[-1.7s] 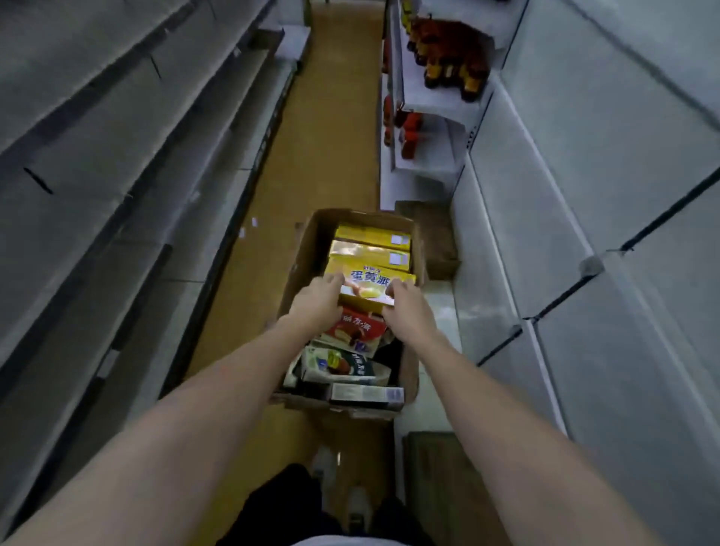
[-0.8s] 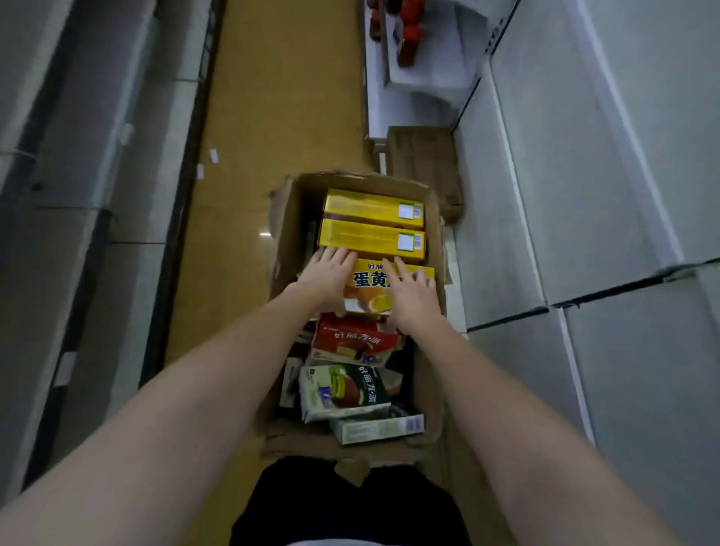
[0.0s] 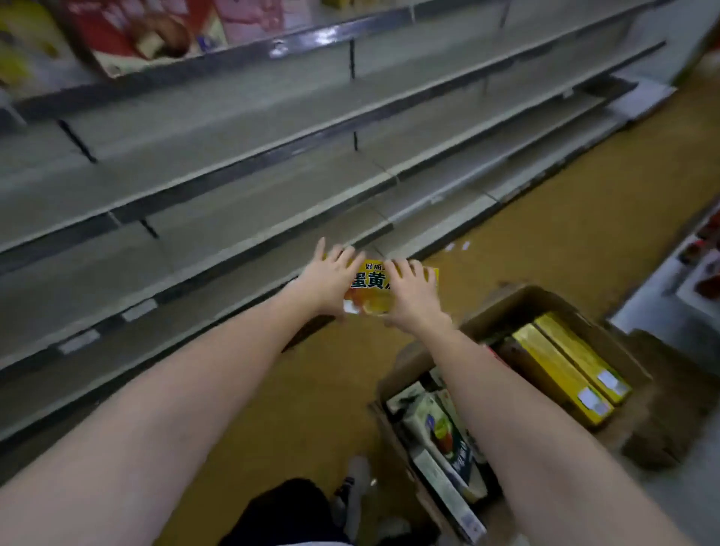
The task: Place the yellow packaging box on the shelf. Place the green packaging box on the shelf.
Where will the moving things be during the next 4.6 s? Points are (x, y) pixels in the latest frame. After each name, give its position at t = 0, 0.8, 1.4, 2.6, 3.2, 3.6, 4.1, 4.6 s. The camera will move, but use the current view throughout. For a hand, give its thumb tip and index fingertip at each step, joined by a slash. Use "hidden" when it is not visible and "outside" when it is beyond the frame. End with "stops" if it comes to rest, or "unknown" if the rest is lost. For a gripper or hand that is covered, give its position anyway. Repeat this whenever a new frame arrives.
yellow custard pie box: (377, 287) (28, 192) outside outside outside stops
left hand: (349, 319)/(363, 249) (41, 229)/outside outside outside (216, 241)/(225, 240) (364, 350)/(367, 346) (473, 398)/(479, 394) (492, 363)/(498, 358)
right hand: (382, 320)/(388, 261) (81, 229)/(55, 146) outside (29, 67)/(10, 41) (253, 254)/(264, 247) (394, 381)/(399, 383) (506, 437)/(509, 434) (527, 404)/(533, 401)

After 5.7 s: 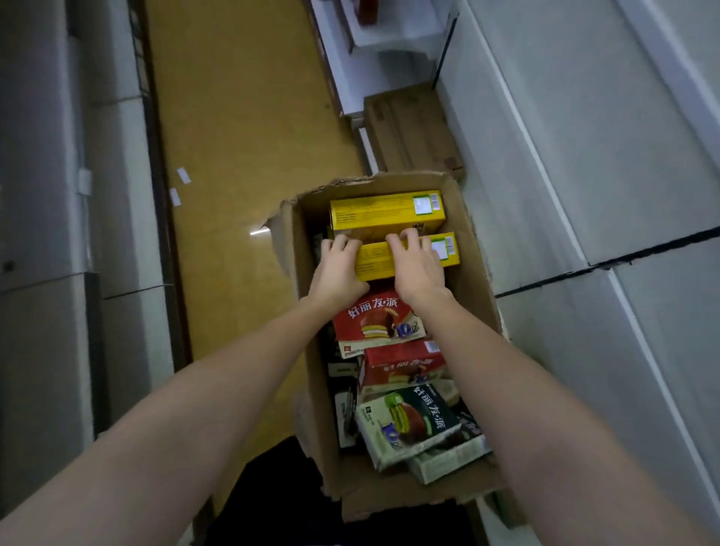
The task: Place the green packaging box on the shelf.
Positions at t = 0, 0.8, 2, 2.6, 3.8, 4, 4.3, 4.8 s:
yellow custard pie box: (390, 257) outside hidden hidden hidden hidden hidden hidden
left hand: (368, 282)/(358, 241) outside unknown
right hand: (405, 272)/(392, 237) (188, 532)/(126, 519) unknown

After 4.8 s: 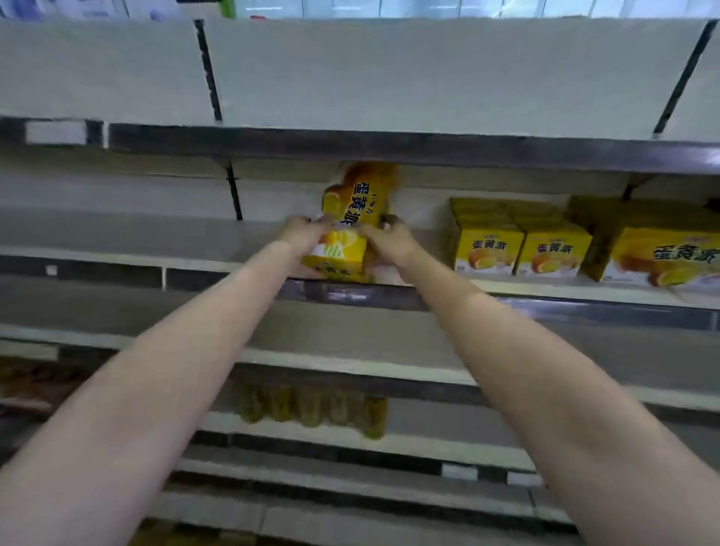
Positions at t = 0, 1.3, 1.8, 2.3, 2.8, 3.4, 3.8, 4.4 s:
yellow custard pie box: (352, 221) (379, 219) (385, 213) stops
left hand: (338, 218)/(325, 232) (375, 226)/(370, 190) (372, 219)/(369, 188) (379, 226)/(377, 225) (481, 272)/(467, 277) outside outside unknown
right hand: (358, 229)/(365, 223) (412, 216)/(399, 189) (413, 214)/(399, 184) (419, 223)/(409, 199) (508, 286)/(507, 277) outside unknown

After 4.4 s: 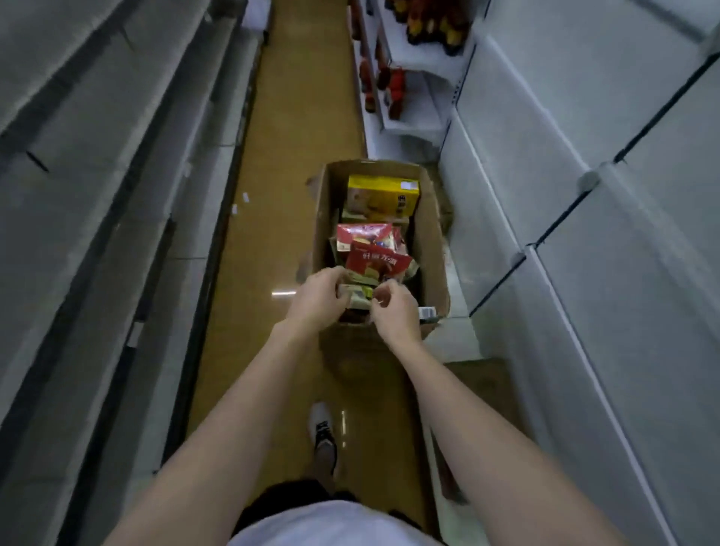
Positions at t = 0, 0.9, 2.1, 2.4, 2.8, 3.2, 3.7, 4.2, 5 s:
yellow custard pie box: (381, 196) (381, 196) (384, 198) (377, 192) (285, 177) (75, 261) outside outside hidden
left hand: (348, 290)/(350, 281) (356, 184)/(359, 177) (362, 205)/(369, 184) (360, 189)/(362, 168) (261, 195)/(251, 161) (40, 289)/outside outside unknown
right hand: (372, 300)/(373, 294) (382, 186)/(386, 177) (382, 201)/(383, 183) (387, 193)/(386, 168) (304, 187)/(296, 160) (115, 269)/(112, 234) outside outside unknown

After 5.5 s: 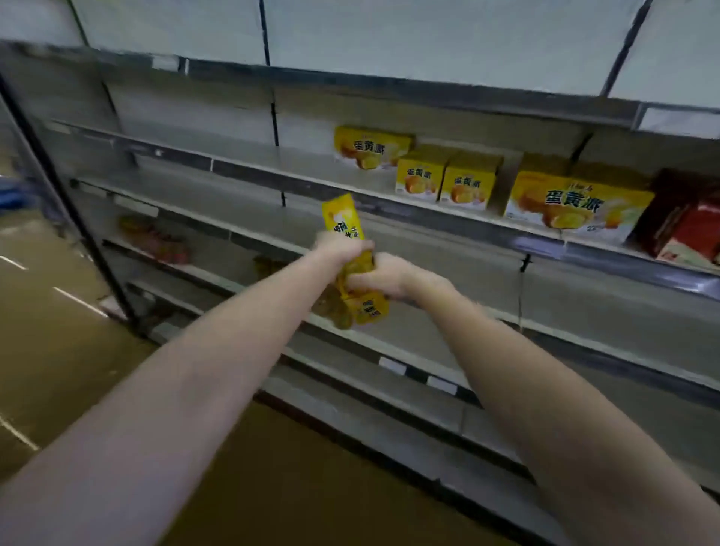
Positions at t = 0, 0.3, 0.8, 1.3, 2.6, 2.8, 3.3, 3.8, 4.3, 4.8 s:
yellow custard pie box: (354, 259) (331, 229) (282, 194) (299, 152) (357, 146) (356, 146) (332, 141) (325, 146) hidden hidden
left hand: (379, 243)/(349, 247) (323, 220)/(321, 223) (274, 205)/(292, 159) (306, 163)/(306, 124) (355, 170)/(363, 131) (354, 169)/(361, 130) (347, 161)/(361, 146) (377, 249)/(378, 248) (459, 455)/(466, 457) outside
right hand: (341, 287)/(347, 282) (329, 270)/(344, 262) (290, 212)/(300, 200) (325, 157)/(339, 129) (370, 166)/(391, 137) (370, 165)/(391, 135) (374, 168)/(383, 152) (387, 265)/(405, 258) (454, 501)/(480, 516) outside

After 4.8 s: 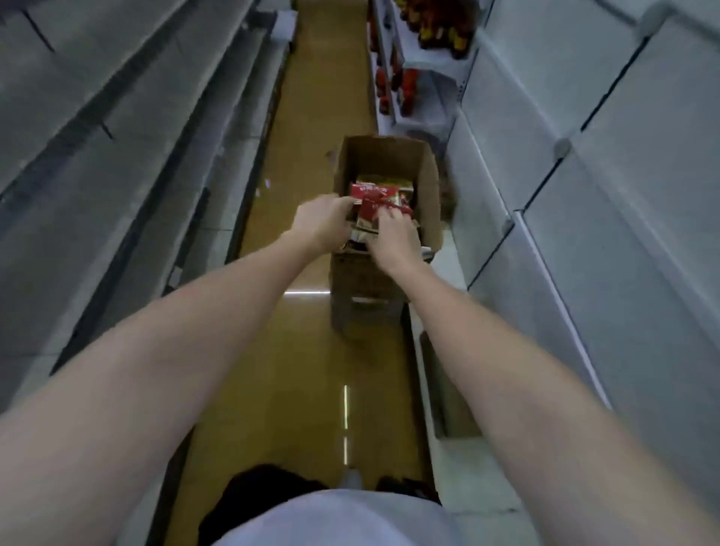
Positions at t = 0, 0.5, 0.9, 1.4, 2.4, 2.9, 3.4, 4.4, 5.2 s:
yellow custard pie box: (385, 185) (385, 185) (385, 185) (385, 185) (388, 182) (383, 163) (365, 138) (58, 210) outside
left hand: (353, 221)/(348, 221) (354, 178)/(356, 174) (355, 163)/(352, 160) (371, 159)/(372, 155) (373, 174)/(358, 181) (378, 147)/(360, 148) (347, 108)/(338, 131) (56, 226)/outside outside
right hand: (367, 231)/(375, 214) (372, 191)/(381, 178) (375, 174)/(384, 165) (396, 162)/(400, 159) (389, 191)/(391, 182) (382, 176)/(388, 163) (353, 144)/(364, 129) (50, 228)/(47, 192) outside

